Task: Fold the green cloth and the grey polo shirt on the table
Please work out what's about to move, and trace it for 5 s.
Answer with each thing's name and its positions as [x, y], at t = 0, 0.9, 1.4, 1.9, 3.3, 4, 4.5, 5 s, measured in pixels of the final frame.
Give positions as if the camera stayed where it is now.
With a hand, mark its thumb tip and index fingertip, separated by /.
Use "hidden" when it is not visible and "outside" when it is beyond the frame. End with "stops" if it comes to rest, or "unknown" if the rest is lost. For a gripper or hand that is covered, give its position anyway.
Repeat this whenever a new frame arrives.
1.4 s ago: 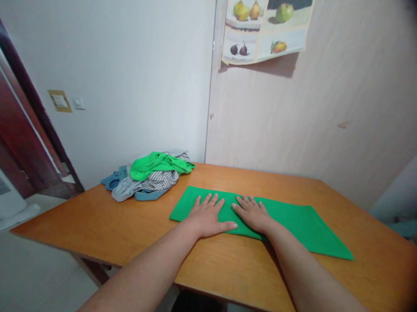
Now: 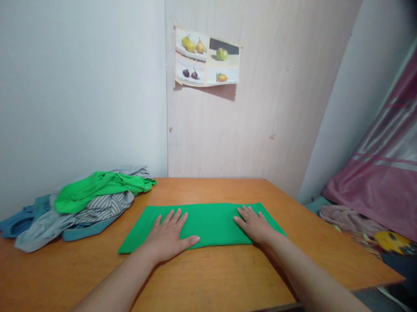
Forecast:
green cloth: [207, 224] [207, 224] [207, 224] [218, 231] [217, 224] [230, 221] [239, 218] [240, 217]
right hand: [235, 219]/[239, 210] [247, 214]/[253, 208] [238, 219]/[244, 210] [208, 210]/[213, 201] [181, 239]/[181, 224] [182, 239]/[182, 224] [206, 202]/[201, 206] [207, 205]/[203, 207]

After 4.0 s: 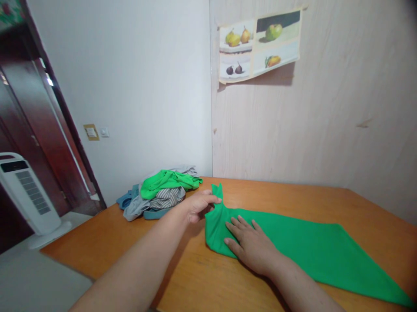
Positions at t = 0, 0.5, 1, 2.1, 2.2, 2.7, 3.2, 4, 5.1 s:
green cloth: [290, 245] [307, 246] [309, 246] [285, 236] [284, 235] [276, 230] [282, 234] [271, 234] [273, 231]
right hand: [226, 241]/[226, 225] [252, 208]/[246, 210] [253, 211]/[249, 212] [259, 224]/[253, 213] [261, 219]/[256, 211] [258, 217]/[253, 209] [253, 227]/[251, 215] stops

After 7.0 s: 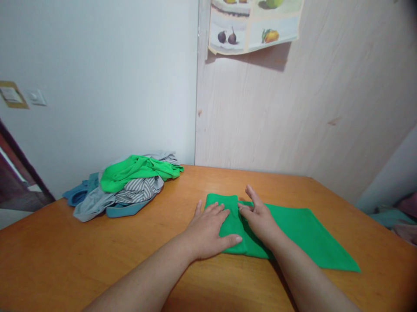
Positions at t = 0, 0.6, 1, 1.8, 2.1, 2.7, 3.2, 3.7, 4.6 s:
left hand: [242, 241]/[233, 213] [242, 240]/[235, 215] [242, 239]/[236, 212] [242, 244]/[237, 216] [244, 246]/[237, 215] [222, 208]/[226, 203] [238, 242]/[236, 226] [242, 249]/[241, 227] [243, 249]/[241, 228]
right hand: [241, 206]/[248, 186] [241, 207]/[239, 197] [235, 210]/[230, 211] [234, 216]/[231, 204] [234, 216]/[232, 204] [234, 216]/[232, 204] [235, 216]/[233, 205] [243, 214]/[238, 204] [238, 211]/[240, 217]

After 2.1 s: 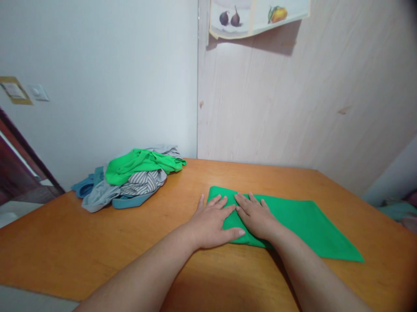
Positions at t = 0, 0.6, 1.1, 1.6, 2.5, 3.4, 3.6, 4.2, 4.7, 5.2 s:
left hand: [246, 236]/[239, 207] [225, 199]/[228, 194] [240, 232]/[238, 217] [244, 238]/[243, 218] [245, 239]/[244, 219] [246, 240]/[246, 214] [246, 239]/[246, 215] [238, 211]/[237, 203] [217, 189]/[219, 195] [208, 185]/[211, 190]
right hand: [237, 207]/[234, 196] [237, 207]/[235, 196] [238, 208]/[235, 197] [245, 205]/[240, 196] [240, 203]/[242, 209] [237, 206]/[235, 196] stops

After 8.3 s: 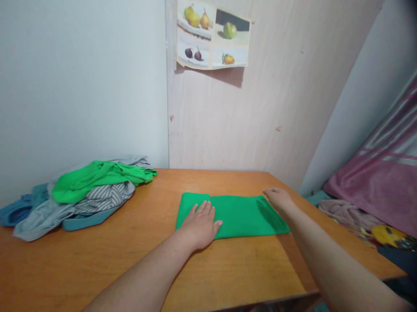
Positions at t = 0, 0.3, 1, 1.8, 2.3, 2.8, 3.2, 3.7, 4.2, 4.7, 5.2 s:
green cloth: [232, 215] [231, 215] [233, 215] [217, 218] stops
right hand: [262, 191]/[265, 196] [269, 207]/[275, 211] [266, 203]/[265, 206] [229, 206]/[227, 205] [226, 211]/[227, 212] [225, 215]/[227, 215] [219, 212]/[223, 216] [222, 200]/[219, 197] [218, 206]/[216, 198] [217, 208]/[215, 199] [218, 204]/[217, 197]

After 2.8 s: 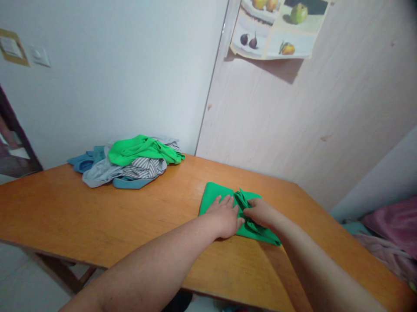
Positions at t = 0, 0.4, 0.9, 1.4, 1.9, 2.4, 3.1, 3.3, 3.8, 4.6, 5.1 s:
right hand: [247, 214]/[250, 214] [242, 209]/[244, 214] [246, 198]/[242, 194] [239, 203]/[238, 194] [238, 204]/[237, 195] [241, 201]/[239, 194] [243, 218]/[241, 207] [242, 218]/[240, 207] [282, 208]/[273, 202] [266, 226]/[272, 237] [270, 220]/[274, 222]

